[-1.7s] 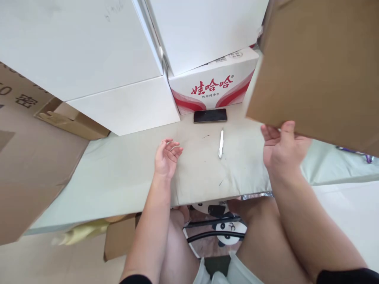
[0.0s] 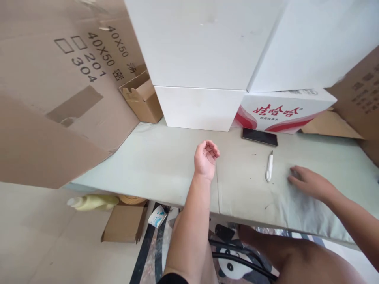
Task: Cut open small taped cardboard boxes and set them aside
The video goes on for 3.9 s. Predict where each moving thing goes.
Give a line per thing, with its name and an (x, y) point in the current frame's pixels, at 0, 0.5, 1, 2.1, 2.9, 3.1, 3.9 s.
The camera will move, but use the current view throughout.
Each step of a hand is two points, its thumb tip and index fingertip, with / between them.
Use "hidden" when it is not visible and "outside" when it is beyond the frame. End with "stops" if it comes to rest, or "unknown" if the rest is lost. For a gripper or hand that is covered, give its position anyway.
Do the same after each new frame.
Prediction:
small taped cardboard box: (143, 98) (143, 98) (141, 107) (241, 157) (242, 162) (239, 163) (228, 142)
left hand: (207, 141)/(212, 146) (169, 139)/(172, 142) (144, 142)/(146, 147) (220, 136)/(207, 131) (229, 140)/(229, 135) (221, 142)/(229, 138) (212, 132)/(214, 135)
right hand: (289, 177)/(293, 174) (184, 131)/(181, 131) (145, 119)/(139, 115) (286, 190)/(276, 186) (267, 185)/(262, 174) (274, 170)/(264, 164) (300, 173)/(276, 158)

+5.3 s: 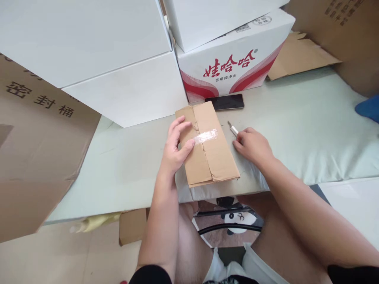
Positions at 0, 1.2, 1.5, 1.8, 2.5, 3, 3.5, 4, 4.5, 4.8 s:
small taped cardboard box: (207, 144) (221, 148) (219, 148) (217, 148) stops
white utility knife: (235, 131) (283, 152) (273, 162) (267, 161) (271, 162) (267, 162) (265, 165) (258, 163) (265, 165) (263, 166)
left hand: (194, 142)/(190, 124) (214, 144)/(212, 131) (211, 143)/(211, 132) stops
right hand: (236, 141)/(235, 142) (237, 137)/(228, 134) (229, 143)/(224, 143) (228, 143)/(222, 143) (229, 147)/(223, 146) (228, 144)/(222, 143) (227, 147)/(221, 145) (226, 145)/(220, 143) (229, 147)/(221, 145) (228, 148)/(221, 146)

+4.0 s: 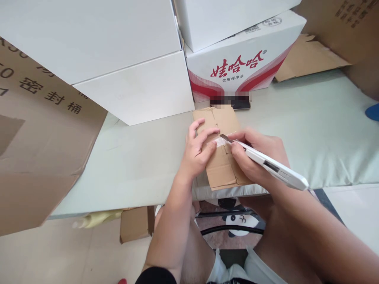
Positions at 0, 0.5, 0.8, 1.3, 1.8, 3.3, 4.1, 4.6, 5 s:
white utility knife: (267, 163) (274, 165) (272, 166) (278, 166) (267, 164) (273, 166) (274, 166) (280, 167) (282, 167)
right hand: (235, 144)/(228, 142) (237, 146)/(229, 144) (237, 147)/(229, 145) (239, 148)/(231, 147) (235, 143)/(228, 142) (236, 145)/(228, 143) (238, 146)/(229, 144) (240, 149)/(232, 149) (240, 148)/(234, 149)

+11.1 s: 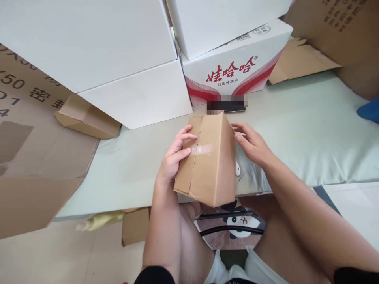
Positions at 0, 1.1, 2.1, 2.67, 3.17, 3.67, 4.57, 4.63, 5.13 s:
small taped cardboard box: (207, 159) (204, 180) (224, 197) (212, 180) (217, 155) (210, 141) (198, 147) stops
white utility knife: (237, 169) (237, 169) (237, 169) (237, 169) (237, 169) (237, 169) (237, 169) (237, 169) (237, 160)
left hand: (192, 149)/(195, 141) (189, 165)/(190, 147) (210, 198)/(215, 149) (181, 161)/(190, 138) (178, 140)/(191, 139) (187, 134)/(188, 122) (202, 154)/(199, 144) (200, 154)/(198, 144) (195, 155)/(184, 130)
right hand: (233, 134)/(228, 127) (238, 168)/(218, 135) (238, 157)/(219, 145) (257, 131)/(239, 125) (251, 135)/(252, 102) (220, 150)/(214, 127) (224, 146)/(221, 140) (230, 144)/(230, 142) (241, 163)/(242, 163)

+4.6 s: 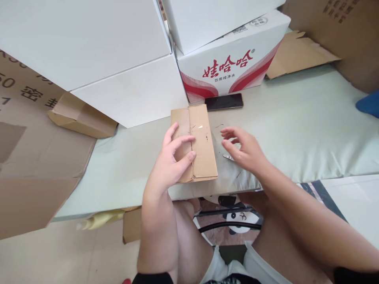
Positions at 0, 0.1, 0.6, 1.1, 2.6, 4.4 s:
small taped cardboard box: (194, 144) (193, 144) (192, 143) (205, 141) (193, 144) (200, 136)
white utility knife: (229, 158) (229, 158) (235, 157) (232, 138) (218, 140) (224, 153)
left hand: (198, 151)/(195, 141) (196, 151)/(194, 141) (192, 152)/(180, 127) (187, 147)/(183, 125) (199, 159)/(188, 135) (192, 151)/(186, 124)
right hand: (220, 143)/(218, 136) (227, 141)/(227, 138) (238, 159)/(240, 159) (229, 141)/(233, 144) (203, 152)/(211, 139) (219, 144)/(207, 149)

